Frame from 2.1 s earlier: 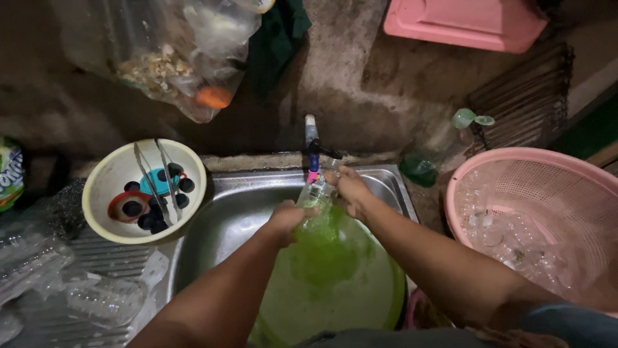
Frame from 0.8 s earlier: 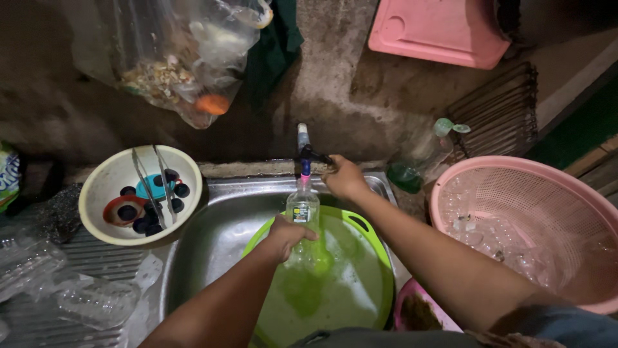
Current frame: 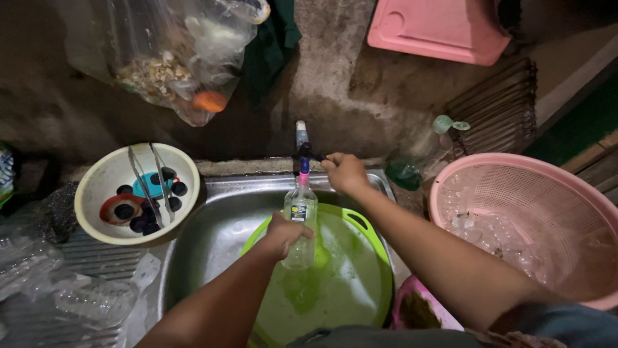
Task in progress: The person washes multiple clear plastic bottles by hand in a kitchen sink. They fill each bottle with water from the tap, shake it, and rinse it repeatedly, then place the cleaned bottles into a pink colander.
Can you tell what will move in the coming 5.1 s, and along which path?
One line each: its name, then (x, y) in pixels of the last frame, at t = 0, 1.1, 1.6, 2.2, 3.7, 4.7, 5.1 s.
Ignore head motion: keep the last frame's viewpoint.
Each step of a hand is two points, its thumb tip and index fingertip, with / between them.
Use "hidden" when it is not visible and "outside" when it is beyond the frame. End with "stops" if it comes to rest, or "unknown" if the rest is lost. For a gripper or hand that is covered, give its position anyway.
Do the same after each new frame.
clear plastic bottle with label remnant: (300, 224) (298, 227) (307, 193) (290, 163) (296, 171) (288, 161) (305, 168)
left hand: (311, 234)/(287, 216) (307, 245)/(293, 219) (277, 190)/(296, 196) (264, 137)/(238, 123) (292, 162)/(270, 121) (243, 152)/(232, 148) (308, 181)/(290, 121)
right hand: (323, 163)/(328, 158) (325, 153)/(335, 150) (316, 153)/(321, 123) (346, 170)/(336, 169) (335, 177)/(323, 172) (357, 138)/(347, 139) (336, 173)/(320, 170)

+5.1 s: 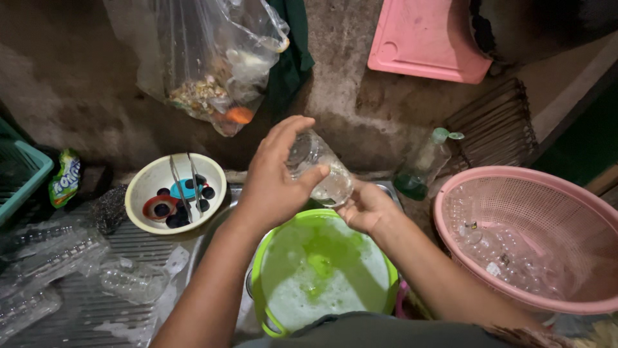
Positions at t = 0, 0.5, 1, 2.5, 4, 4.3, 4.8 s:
clear plastic bottle with label remnant: (319, 169) (317, 178) (304, 167) (303, 174) (324, 197) (331, 196) (308, 199)
left hand: (320, 170)/(306, 124) (268, 186)/(308, 192) (257, 160)/(262, 158) (253, 168)/(260, 174) (292, 195)/(290, 192) (340, 191)/(310, 158) (265, 202)/(288, 200)
right hand: (346, 179)/(333, 177) (347, 129)/(348, 109) (357, 141)/(351, 142) (354, 146)/(353, 135) (375, 165)/(368, 164) (353, 214)/(338, 209) (351, 149)/(349, 137)

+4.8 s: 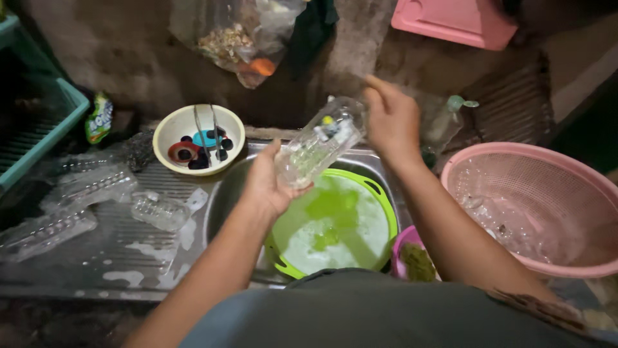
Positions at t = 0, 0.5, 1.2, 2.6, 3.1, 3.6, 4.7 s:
clear plastic bottle with label remnant: (322, 142) (315, 140) (302, 123) (317, 129) (306, 139) (306, 131) (298, 159)
left hand: (280, 141)/(302, 144) (277, 137)/(294, 145) (294, 110)/(266, 73) (315, 131)/(307, 92) (268, 140)/(295, 145) (263, 125)/(271, 130) (291, 168)/(312, 170)
right hand: (369, 93)/(368, 82) (357, 95)/(358, 83) (343, 121)/(330, 119) (340, 144)/(326, 136) (336, 82)/(339, 66) (351, 93)/(353, 84) (296, 99)/(293, 81)

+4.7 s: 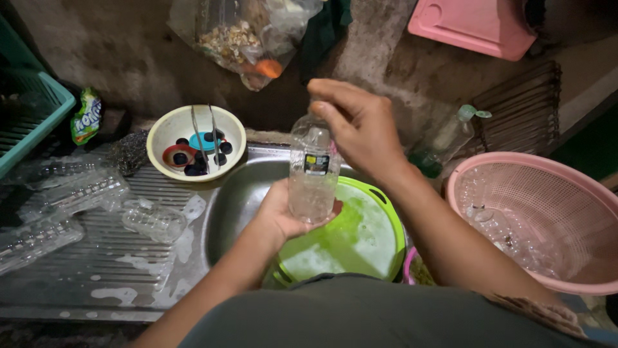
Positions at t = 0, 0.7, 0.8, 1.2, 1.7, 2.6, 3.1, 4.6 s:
clear plastic bottle with label remnant: (315, 166) (316, 142) (319, 139) (334, 158) (313, 128) (314, 139) (320, 145) (334, 130)
left hand: (303, 175)/(325, 177) (314, 120)/(294, 105) (315, 121)/(295, 105) (343, 174)/(321, 130) (334, 153)/(299, 113) (276, 167)/(291, 156) (332, 80)/(311, 67) (328, 68)/(296, 50)
right hand: (321, 106)/(318, 87) (347, 154)/(338, 146) (353, 150)/(344, 142) (354, 89)/(343, 77) (341, 161)/(319, 149) (325, 127)/(346, 83) (345, 149)/(318, 156) (369, 139)/(344, 137)

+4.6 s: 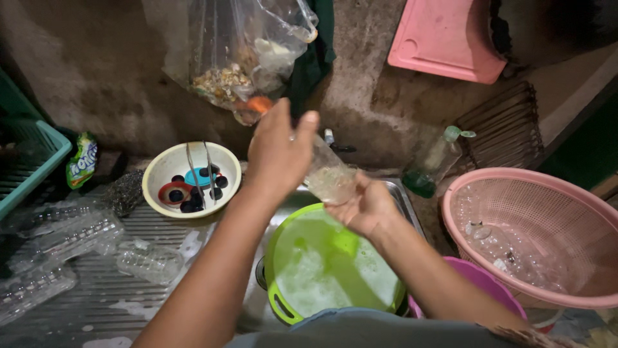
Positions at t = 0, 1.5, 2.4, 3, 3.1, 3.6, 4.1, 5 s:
clear plastic bottle with label remnant: (323, 168) (319, 162) (312, 169) (321, 159) (321, 160) (311, 151) (332, 172) (316, 164)
left hand: (311, 116)/(281, 100) (275, 132)/(258, 122) (300, 113)/(300, 89) (253, 156)/(276, 164) (260, 169)/(291, 172) (266, 121)/(259, 99) (311, 136)/(318, 99) (270, 123)/(269, 100)
right hand: (357, 173)/(334, 173) (357, 143)/(345, 151) (343, 164)/(318, 175) (356, 124)/(364, 123) (342, 125)/(355, 115) (360, 135)/(343, 149) (350, 163)/(327, 167) (359, 148)/(334, 151)

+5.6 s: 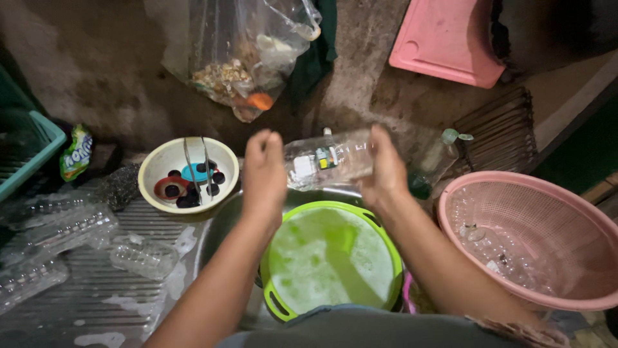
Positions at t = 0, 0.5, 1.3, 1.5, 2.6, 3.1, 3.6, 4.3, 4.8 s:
clear plastic bottle with label remnant: (328, 159) (311, 158) (325, 166) (325, 154) (332, 183) (313, 161) (311, 159) (325, 158) (312, 158)
left hand: (272, 133)/(270, 129) (276, 171)/(286, 163) (288, 123)/(285, 110) (261, 153)/(271, 155) (329, 137)/(332, 114) (286, 184)/(300, 174) (254, 130)/(253, 107) (266, 149)/(268, 144) (273, 174)/(281, 165)
right hand: (376, 129)/(360, 134) (345, 112)/(347, 98) (363, 148)/(337, 152) (374, 107)/(360, 109) (340, 173)/(318, 169) (333, 110)/(333, 98) (362, 132)/(339, 139) (372, 121)/(365, 120) (343, 111)/(345, 97)

